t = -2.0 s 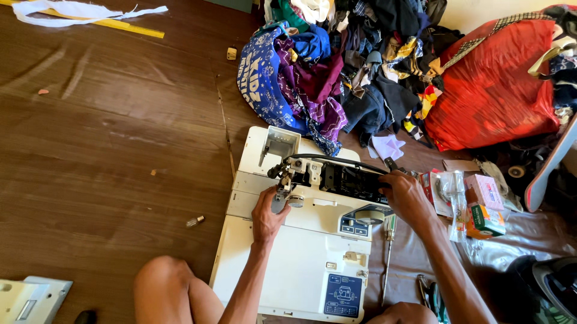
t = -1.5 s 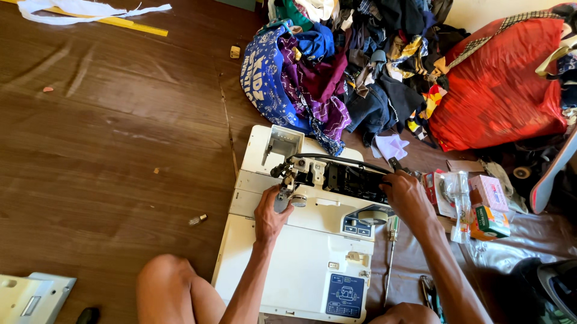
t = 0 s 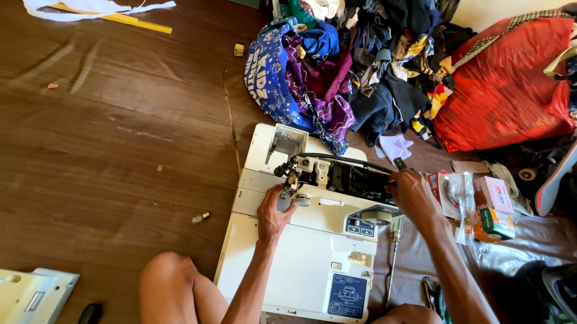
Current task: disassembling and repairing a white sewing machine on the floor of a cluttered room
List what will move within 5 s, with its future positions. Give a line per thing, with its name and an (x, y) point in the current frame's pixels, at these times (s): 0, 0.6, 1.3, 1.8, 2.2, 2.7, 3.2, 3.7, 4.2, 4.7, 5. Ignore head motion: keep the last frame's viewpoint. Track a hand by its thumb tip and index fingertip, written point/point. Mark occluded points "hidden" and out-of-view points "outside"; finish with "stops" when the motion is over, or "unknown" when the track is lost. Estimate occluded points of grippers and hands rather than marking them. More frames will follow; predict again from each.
left hand: (294, 201)/(285, 187) (295, 199)/(285, 187) (293, 199)/(284, 186) (293, 200)/(284, 185) (286, 200)/(283, 186) (296, 204)/(284, 184) (298, 202)/(284, 184) (298, 204)/(282, 185) (297, 203)/(282, 185) (296, 203)/(282, 185) (280, 203)/(281, 186)
right hand: (390, 189)/(387, 184) (389, 189)/(389, 183) (387, 190)/(389, 184) (389, 185)/(391, 179) (377, 193)/(385, 180) (334, 188)/(339, 171) (330, 186)/(341, 169) (329, 185)/(342, 173) (328, 186)/(335, 184) (329, 190)/(337, 184) (360, 196)/(368, 181)

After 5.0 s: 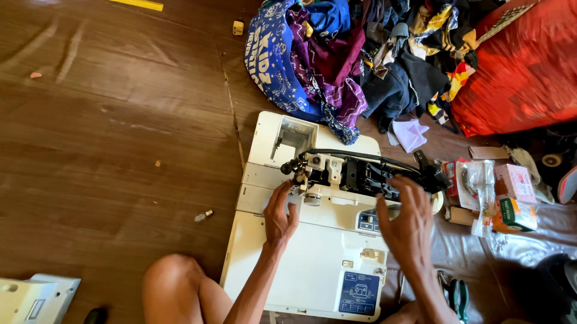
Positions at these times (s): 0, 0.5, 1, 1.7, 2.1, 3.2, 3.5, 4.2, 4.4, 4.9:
right hand: (379, 198)/(389, 180) (406, 184)/(412, 180) (415, 184)/(413, 174) (411, 183)/(409, 179) (410, 185)/(410, 180) (334, 198)/(350, 173) (330, 190)/(357, 180) (335, 192)/(350, 194) (335, 191)/(350, 196) (337, 194)/(354, 190)

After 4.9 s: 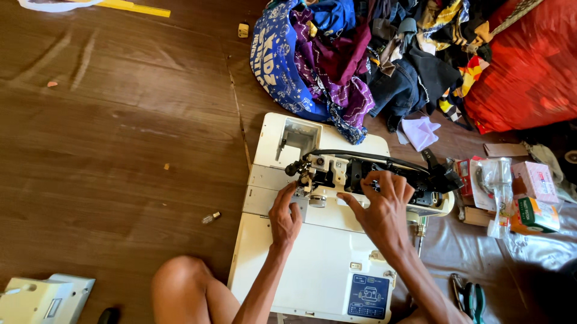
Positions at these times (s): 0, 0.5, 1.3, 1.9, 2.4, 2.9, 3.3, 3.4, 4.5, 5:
left hand: (289, 203)/(298, 184) (293, 203)/(298, 181) (297, 204)/(298, 183) (298, 207)/(299, 184) (299, 209)/(300, 184) (301, 212)/(299, 183) (301, 211)/(299, 183) (302, 211)/(299, 183) (295, 210)/(299, 186) (294, 210)/(297, 184)
right hand: (343, 196)/(361, 191) (346, 198)/(362, 186) (347, 198)/(359, 201) (350, 194)/(357, 192) (348, 193)/(356, 198) (347, 194)/(357, 203) (348, 194)/(354, 200) (348, 194)/(354, 198) (349, 197)/(357, 194) (346, 196)/(356, 191)

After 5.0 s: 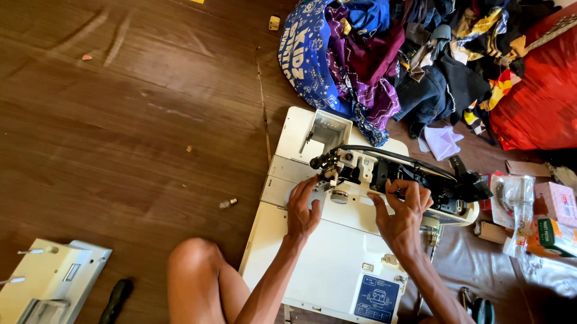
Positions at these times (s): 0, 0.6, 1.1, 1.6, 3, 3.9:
sewing machine handwheel: (473, 212) (473, 212) (473, 212) (473, 212) (478, 202) (478, 202)
right hand: (370, 194)/(381, 190) (370, 194)/(382, 188) (376, 200)/(387, 184) (430, 201)/(444, 181) (445, 195)/(445, 189) (450, 195)/(445, 186)

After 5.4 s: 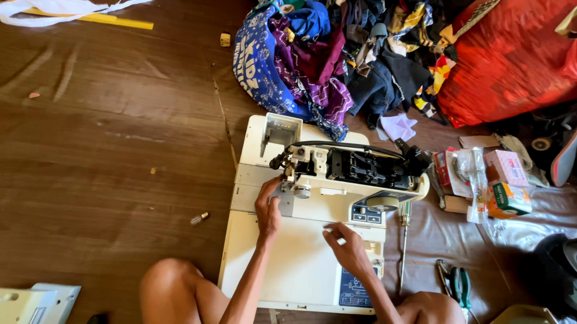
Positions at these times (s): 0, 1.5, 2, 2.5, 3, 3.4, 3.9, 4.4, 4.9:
right hand: (326, 233)/(324, 227) (290, 206)/(287, 205) (286, 210)/(286, 206) (287, 209)/(286, 205) (285, 211)/(285, 204) (288, 209)/(286, 207) (287, 211)/(288, 195) (299, 210)/(298, 205) (396, 174)/(405, 164)

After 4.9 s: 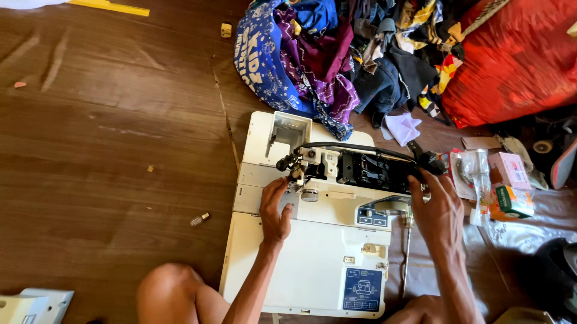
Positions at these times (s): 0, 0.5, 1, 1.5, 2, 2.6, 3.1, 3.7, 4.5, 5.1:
left hand: (288, 203)/(289, 181) (288, 204)/(288, 181) (287, 205)/(288, 180) (286, 203)/(287, 180) (286, 203)/(288, 180) (286, 203)/(287, 181) (280, 201)/(288, 181) (276, 200)/(288, 180) (277, 198)/(289, 179) (283, 194)/(291, 177)
right hand: (411, 180)/(420, 169) (413, 180)/(408, 164) (406, 182)/(402, 165) (400, 171)/(404, 167) (401, 170)/(408, 169) (401, 173)/(406, 172) (405, 178)/(401, 167) (409, 176)/(413, 165) (296, 194)/(298, 201) (294, 207)/(296, 213)

